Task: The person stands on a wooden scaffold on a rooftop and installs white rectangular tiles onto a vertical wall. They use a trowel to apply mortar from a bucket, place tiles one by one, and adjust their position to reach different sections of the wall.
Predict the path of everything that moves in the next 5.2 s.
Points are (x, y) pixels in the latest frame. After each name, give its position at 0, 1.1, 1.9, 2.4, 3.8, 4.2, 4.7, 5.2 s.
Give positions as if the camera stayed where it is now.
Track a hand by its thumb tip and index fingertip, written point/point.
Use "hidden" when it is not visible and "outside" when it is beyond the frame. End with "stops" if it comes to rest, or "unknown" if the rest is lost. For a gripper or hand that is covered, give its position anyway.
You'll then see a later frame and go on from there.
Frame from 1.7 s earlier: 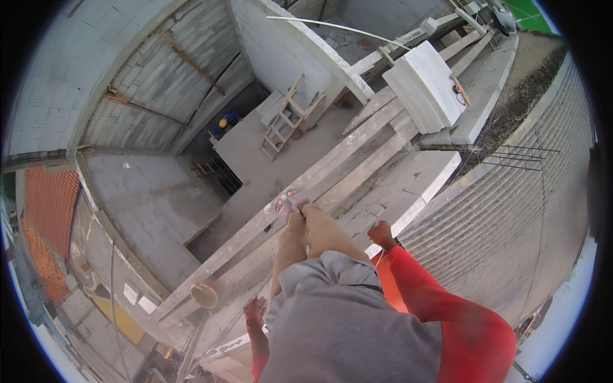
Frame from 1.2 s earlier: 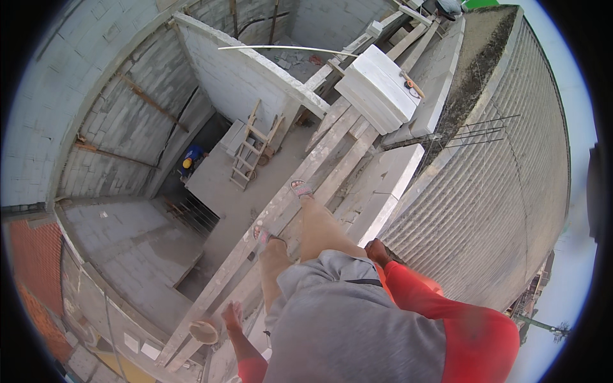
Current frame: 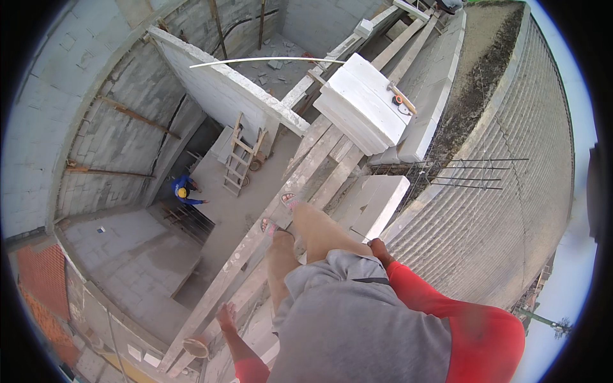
white rectangular block: (359, 108) (359, 108) (361, 110) (367, 101) (348, 144) (341, 144) (326, 156) (304, 164)
left hand: (224, 305)/(225, 303) (323, 109)/(311, 112) (338, 79)/(322, 85) (319, 153)/(311, 159) (342, 261)/(345, 260) (345, 255)/(344, 254) (303, 300)/(305, 297) (332, 294)/(334, 289)
right hand: (361, 246)/(368, 250) (394, 142)/(398, 155) (401, 129)/(412, 136) (382, 113)/(385, 97) (374, 149)/(369, 131) (367, 152)/(360, 128) (358, 171)/(349, 144) (343, 172)/(332, 151)

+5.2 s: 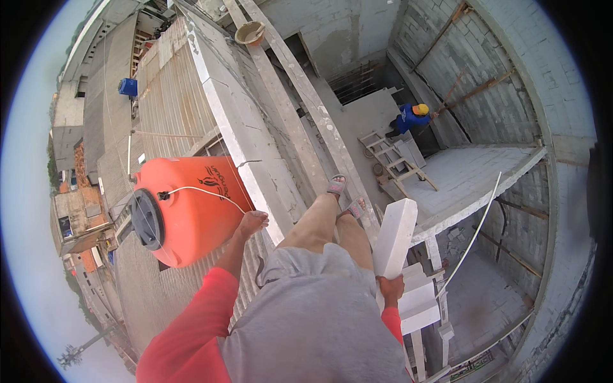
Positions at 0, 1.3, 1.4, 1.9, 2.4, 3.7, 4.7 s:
white rectangular block: (394, 244) (382, 196) (381, 188) (368, 159) (329, 113) (277, 35) (191, 26)
left hand: (266, 213)/(267, 215) (230, 143)/(232, 147) (232, 151)/(235, 155) (245, 167)/(247, 171) (231, 125)/(235, 130) (240, 60)/(247, 72) (177, 33)/(186, 37)
right hand: (377, 279)/(396, 276) (375, 224)/(403, 215) (375, 217)/(403, 208) (370, 192)/(396, 181) (327, 138)/(356, 126) (274, 47)/(299, 37) (199, 12)/(202, 23)

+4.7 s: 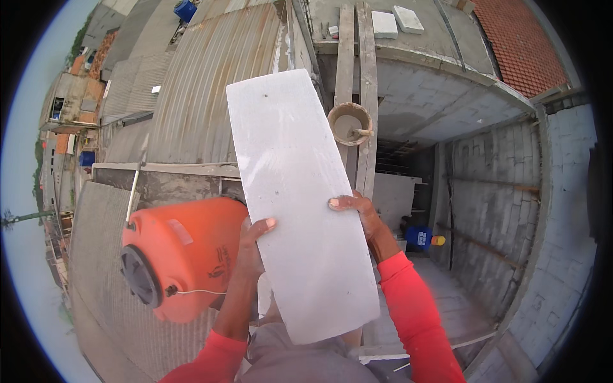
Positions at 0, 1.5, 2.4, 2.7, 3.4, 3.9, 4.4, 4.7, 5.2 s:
white rectangular block: (301, 206) (261, 95) (265, 68) (265, 65) (264, 70) (263, 65) stops
left hand: (270, 223)/(279, 205) (269, 90)/(250, 89) (278, 53)/(260, 59) (277, 48)/(260, 55) (278, 49)/(260, 54) (273, 44)/(247, 50) (272, 74)/(246, 74) stops
right hand: (335, 196)/(320, 196) (419, 325)/(422, 323) (389, 340)/(396, 334) (389, 336)/(394, 333) (400, 331)/(401, 333) (399, 332)/(405, 320) (397, 311)/(399, 312) (387, 320)/(395, 314) (394, 312)/(395, 315)

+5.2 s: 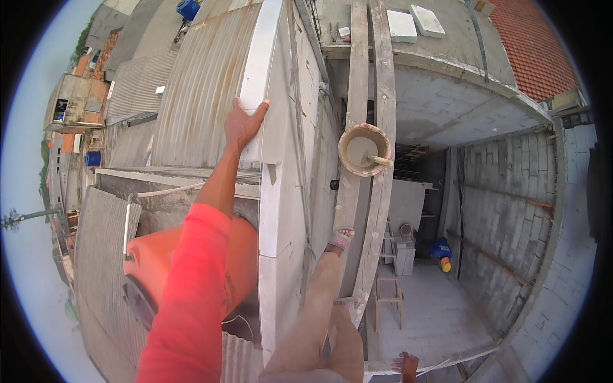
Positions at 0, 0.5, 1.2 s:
white rectangular block: (262, 88) (264, 100) (262, 111)
left hand: (268, 104)/(237, 101) (272, 103)/(241, 102) (262, 124)/(245, 125)
right hand: (399, 354)/(400, 354) (409, 341)/(404, 344) (419, 338)/(415, 342)

